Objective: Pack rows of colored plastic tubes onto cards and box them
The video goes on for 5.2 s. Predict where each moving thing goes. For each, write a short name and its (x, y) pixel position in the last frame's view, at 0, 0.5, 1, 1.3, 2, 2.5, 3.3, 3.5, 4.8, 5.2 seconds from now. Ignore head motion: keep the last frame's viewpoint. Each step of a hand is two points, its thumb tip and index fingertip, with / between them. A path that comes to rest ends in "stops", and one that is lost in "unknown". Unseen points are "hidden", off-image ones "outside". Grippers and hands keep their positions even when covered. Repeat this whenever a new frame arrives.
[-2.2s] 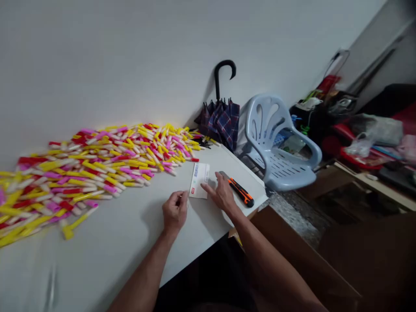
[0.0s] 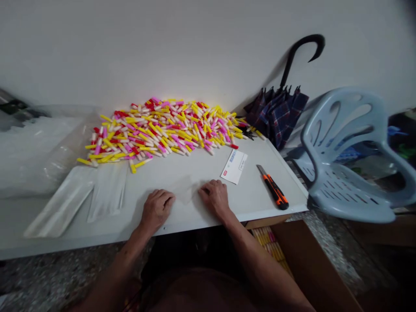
white printed card: (234, 166) (234, 166) (233, 166) (236, 170) (235, 177) (230, 185) stops
left hand: (173, 198)/(175, 200) (192, 188)/(191, 192) (196, 190)/(196, 187) (194, 188)/(196, 191) (197, 188)/(197, 191) stops
right hand: (200, 190)/(201, 192) (219, 181)/(219, 174) (233, 165)/(242, 153) (243, 161)/(249, 152) (254, 176)/(253, 179) (248, 183)/(247, 185) (243, 185)/(243, 189) (244, 184)/(246, 189) stops

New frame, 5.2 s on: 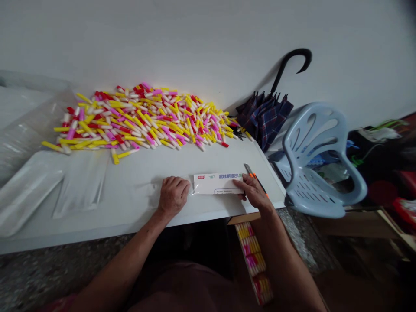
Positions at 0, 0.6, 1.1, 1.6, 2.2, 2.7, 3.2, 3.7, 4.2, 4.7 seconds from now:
white printed card: (218, 184) (217, 180) (215, 182) (199, 184) (184, 186) (179, 184) (179, 185) (176, 188) (178, 185) (179, 188)
clear plastic sleeve: (167, 187) (167, 187) (167, 188) (170, 189) (167, 191) (163, 191) (163, 190) (160, 192) (164, 189) (166, 186)
pink and white tube: hidden hidden hidden hidden (200, 146) (199, 148) (197, 181) (185, 188) (185, 188) hidden
right hand: (233, 180)/(237, 185) (231, 177)/(234, 183) (230, 176)/(234, 181) (211, 180)/(213, 186) (196, 172)/(201, 176) (201, 150)/(203, 154) (206, 183)/(208, 184) (196, 189)/(197, 189) (190, 190)/(190, 182) (195, 172)/(193, 166)

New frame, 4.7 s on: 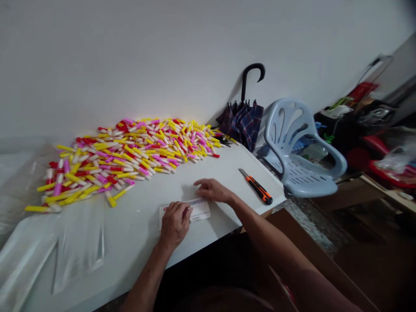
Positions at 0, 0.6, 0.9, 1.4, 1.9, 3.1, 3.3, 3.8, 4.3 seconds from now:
pink and white tube: hidden (194, 159) (206, 190) (194, 203) (192, 209) hidden hidden hidden hidden
yellow and white tube: hidden hidden hidden hidden hidden (200, 170) (205, 194) (189, 206) (189, 211)
right hand: (196, 191)/(192, 185) (196, 161)/(196, 162) (211, 193)/(213, 195) (202, 203)/(197, 204) (201, 207)/(193, 201) (204, 172)/(205, 175) (210, 195)/(212, 196) (198, 206)/(195, 208) (197, 211)/(192, 213)

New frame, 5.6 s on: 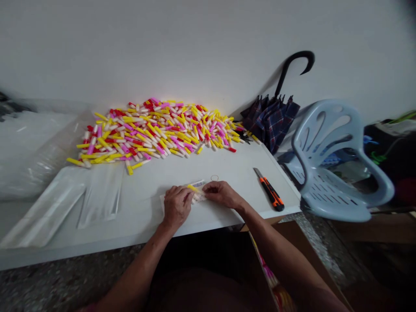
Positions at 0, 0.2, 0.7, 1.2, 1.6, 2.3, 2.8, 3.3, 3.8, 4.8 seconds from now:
yellow and white tube: (195, 197) hidden hidden hidden hidden hidden hidden hidden (173, 202) hidden
yellow and white tube: (196, 191) (197, 191) (196, 195) (191, 200) hidden hidden hidden hidden (178, 200) hidden
yellow and white tube: (200, 148) (200, 148) (200, 148) (200, 148) (200, 148) (200, 148) (208, 156) (207, 181) (223, 176) (202, 193)
left hand: (192, 192)/(192, 194) (192, 191)/(193, 193) (193, 193)/(193, 195) (190, 193)/(190, 196) (189, 193)/(189, 197) (186, 192)/(186, 196) (185, 192)/(187, 195) (185, 192)/(187, 195) (165, 179)/(168, 177) (189, 194)/(188, 198)
right hand: (205, 195)/(201, 192) (205, 195)/(202, 192) (203, 198)/(197, 191) (202, 202)/(190, 181) (192, 207)/(188, 180) (200, 156)/(203, 156) (210, 160)/(211, 163) (216, 179)/(217, 182) (220, 168)/(220, 167) (210, 189)/(212, 194)

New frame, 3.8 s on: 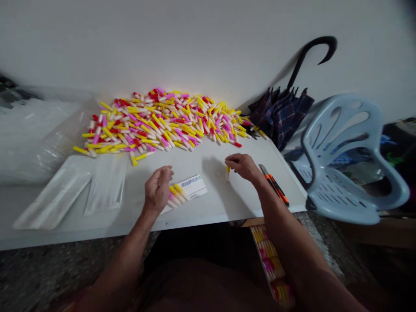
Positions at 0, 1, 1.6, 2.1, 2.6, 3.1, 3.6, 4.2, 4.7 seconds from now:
yellow and white tube: (228, 171) (206, 187) (197, 187) (194, 191) (190, 192) hidden hidden hidden hidden
red and white tube: (235, 144) (235, 144) (235, 144) (235, 144) (235, 144) (235, 144) (237, 146) (229, 167) (236, 168)
left hand: (170, 171)/(172, 169) (192, 187)/(191, 191) (191, 186)/(191, 189) (192, 186)/(191, 189) (190, 185)/(188, 189) (189, 184)/(188, 187) (189, 185)/(188, 188) (189, 184)/(188, 187) (191, 188)/(188, 186)
right hand: (226, 163)/(225, 162) (214, 184)/(216, 189) (205, 192)/(205, 194) (204, 194)/(197, 186) (197, 201)/(194, 179) (204, 182)/(199, 170) (237, 147)/(236, 149) (232, 164)/(232, 164) (239, 172)/(239, 174)

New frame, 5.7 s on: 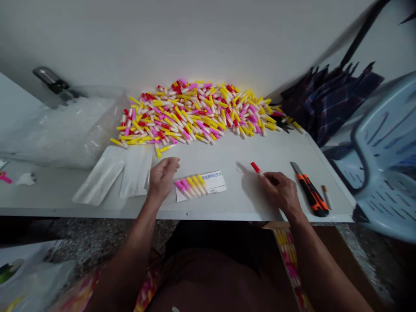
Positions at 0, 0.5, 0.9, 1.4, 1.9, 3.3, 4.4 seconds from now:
white printed card: (200, 185) (201, 184) (201, 186) (200, 186) (200, 186) (202, 184) (190, 187)
clear plastic sleeve: (191, 187) (192, 186) (192, 187) (191, 187) (191, 186) (193, 185) (183, 190)
pink and white tube: (183, 190) (179, 183) (185, 193) (184, 193) (178, 179) (179, 181) (171, 194)
pink and white tube: (188, 188) (189, 189) (190, 190) (190, 191) hidden hidden (175, 191)
red and white tube: (258, 171) (243, 177) (235, 182) (227, 183) (225, 183) (213, 187) hidden
left hand: (177, 161)/(180, 161) (211, 184)/(209, 183) (203, 162)/(204, 172) (205, 171)/(202, 171) (210, 182)/(206, 186) (209, 181)/(207, 185) (207, 181)/(206, 186)
right hand: (260, 175)/(261, 177) (245, 181)/(247, 185) (239, 186)/(241, 191) (231, 186)/(233, 190) (229, 186)/(232, 191) (222, 192)/(216, 194) (208, 193)/(206, 167)

